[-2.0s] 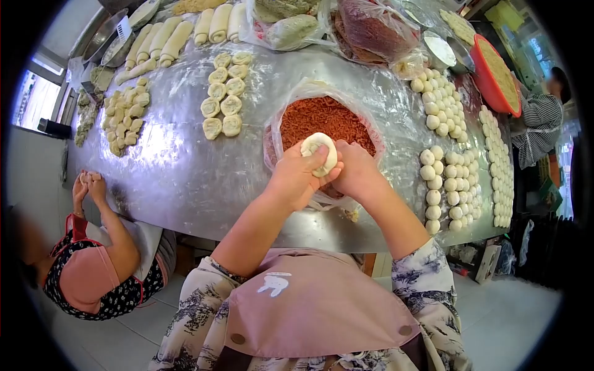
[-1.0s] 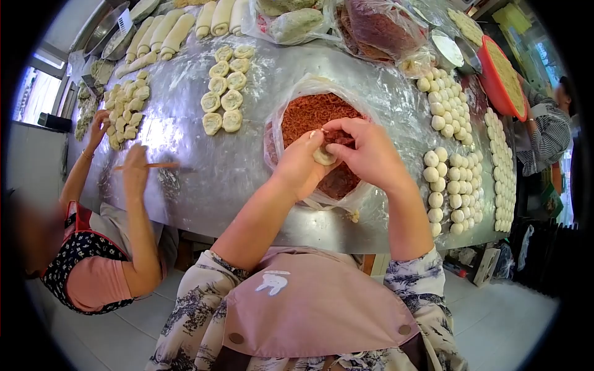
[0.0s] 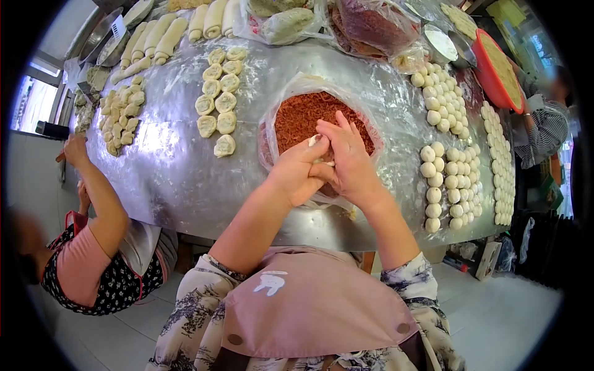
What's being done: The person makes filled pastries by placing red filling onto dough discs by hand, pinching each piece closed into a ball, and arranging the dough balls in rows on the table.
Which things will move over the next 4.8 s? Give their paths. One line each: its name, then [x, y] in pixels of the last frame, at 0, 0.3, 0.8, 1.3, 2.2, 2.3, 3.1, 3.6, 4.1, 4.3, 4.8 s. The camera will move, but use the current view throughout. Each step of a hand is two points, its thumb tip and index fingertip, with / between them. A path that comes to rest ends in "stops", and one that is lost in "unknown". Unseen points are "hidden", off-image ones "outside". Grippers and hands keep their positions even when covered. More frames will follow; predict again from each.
white dough piece: [320, 148] [316, 148] [321, 150] [342, 143] [337, 157] [335, 157] [317, 154] [313, 153] [331, 185] [343, 191] [321, 195]
left hand: [319, 138]/[335, 138] [325, 142]/[336, 135] [318, 135]/[339, 128] [335, 144]/[341, 124] [328, 153]/[342, 142] [327, 144]/[347, 132] [327, 135]/[336, 130] [332, 153]/[327, 151] [337, 182]/[336, 173] [351, 196]/[343, 194] [307, 136]/[317, 179]
right hand: [312, 163]/[322, 126] [321, 139]/[319, 133] [328, 147]/[326, 124] [375, 118]/[349, 110] [351, 118]/[358, 100] [345, 123]/[345, 105] [342, 139]/[308, 140] [342, 146]/[340, 149] [336, 176]/[340, 170] [378, 177]/[381, 174] [354, 217]/[354, 210]

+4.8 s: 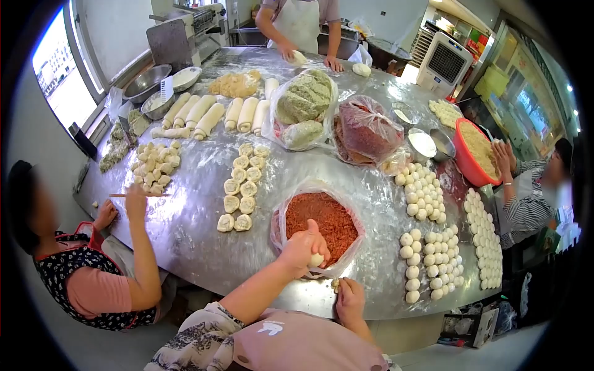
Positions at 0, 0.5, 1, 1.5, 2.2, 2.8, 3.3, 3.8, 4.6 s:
white dough piece: [316, 259] [311, 229] [307, 243] [323, 238] [324, 253] [345, 255] [406, 262] stops
left hand: [310, 219]/[314, 248] [302, 213]/[315, 213] [302, 213]/[310, 230] [301, 213]/[330, 224] [322, 228]/[341, 234] [318, 235]/[337, 219] [300, 221]/[308, 217] [294, 223]/[302, 218] [235, 221]/[224, 217]
right hand: [340, 288]/[341, 281] [327, 290]/[329, 287] [335, 286]/[335, 285] [328, 242]/[331, 228] [338, 244]/[320, 235] [344, 258]/[349, 248] [401, 266]/[413, 259] [399, 266]/[411, 258] [298, 219]/[309, 199]

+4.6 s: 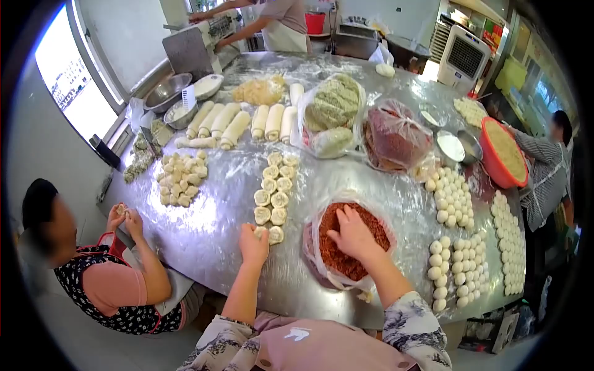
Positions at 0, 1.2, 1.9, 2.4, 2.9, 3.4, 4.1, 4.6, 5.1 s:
white dough piece: [260, 233] [349, 240] [349, 241] [356, 244] [358, 252] [370, 241] hidden hidden [349, 254]
left hand: [266, 232]/[254, 228] [341, 224]/[354, 225] [348, 226]/[358, 224] [356, 231]/[367, 231] [358, 241]/[370, 234] [365, 243]/[371, 230] [347, 232]/[354, 214] [345, 223]/[360, 238] [333, 227]/[360, 231]
right hand: [331, 231]/[341, 210] [363, 234]/[366, 233] [360, 236]/[361, 228] [343, 257]/[366, 221] [364, 241]/[358, 233] [390, 228]/[375, 220] [361, 238]/[364, 223] [384, 230]/[370, 213] [358, 244]/[346, 245]

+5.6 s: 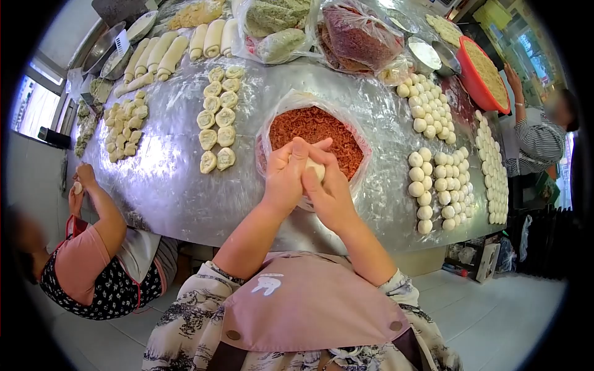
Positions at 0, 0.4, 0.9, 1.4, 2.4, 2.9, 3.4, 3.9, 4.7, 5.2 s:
white dough piece: [315, 172] [331, 179] [419, 208] [415, 202] stops
white dough piece: [208, 161] [208, 161] [208, 161] [208, 161] [205, 177] [292, 146] [310, 155] [306, 148] [314, 147] [323, 146]
left hand: [297, 141]/[323, 153] [324, 158]/[339, 156] [330, 158]/[331, 140] [293, 161]/[299, 150] [203, 168]/[206, 159] [294, 134]/[302, 130] [300, 134]/[319, 132] [297, 133]/[310, 132] [321, 142]/[335, 134] [318, 145]/[328, 137]
right hand: [325, 164]/[307, 155] [324, 173]/[316, 173] [413, 213]/[428, 202] [410, 206]/[421, 202] [295, 166]/[301, 149] [308, 169]/[308, 162] [313, 150]/[312, 134] [327, 142]/[327, 132] [321, 139]/[316, 131] [344, 133]/[319, 126]

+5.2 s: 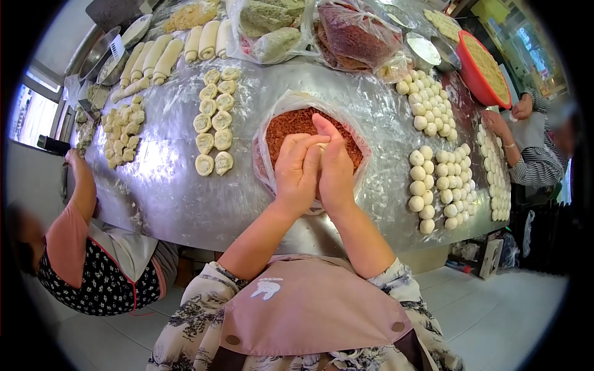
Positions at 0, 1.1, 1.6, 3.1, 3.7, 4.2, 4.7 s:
white dough piece: [320, 148] [299, 170] [291, 167] [424, 222] [422, 216] [419, 216] [416, 217]
left hand: [314, 148]/[325, 139] [271, 127]/[294, 154] [275, 138]/[307, 133] [306, 150]/[319, 142] [224, 156]/[232, 147] [217, 178]/[203, 170] [212, 163]/[201, 164]
right hand: [341, 134]/[316, 127] [331, 144]/[322, 119] [310, 160]/[295, 163] [414, 226]/[428, 216] [415, 221]/[424, 217] [353, 160]/[363, 141] [308, 178]/[306, 161]

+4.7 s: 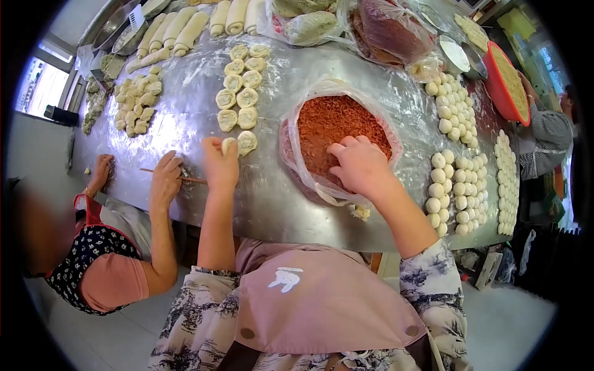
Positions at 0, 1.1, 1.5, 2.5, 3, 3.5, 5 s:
white dough piece: [229, 147] [345, 150] [333, 141] [353, 149] [365, 146] [364, 153] [348, 168]
left hand: [234, 142]/[223, 142] [341, 126]/[354, 125] [331, 127]/[340, 123] [357, 141]/[369, 129] [358, 140]/[369, 130] [313, 123]/[329, 103] [337, 131]/[362, 144]
right hand: [337, 169]/[336, 150] [351, 145]/[350, 130] [359, 137]/[359, 122] [368, 133]/[358, 127] [395, 124]/[370, 109] [378, 123]/[363, 124] [378, 152]/[339, 152]

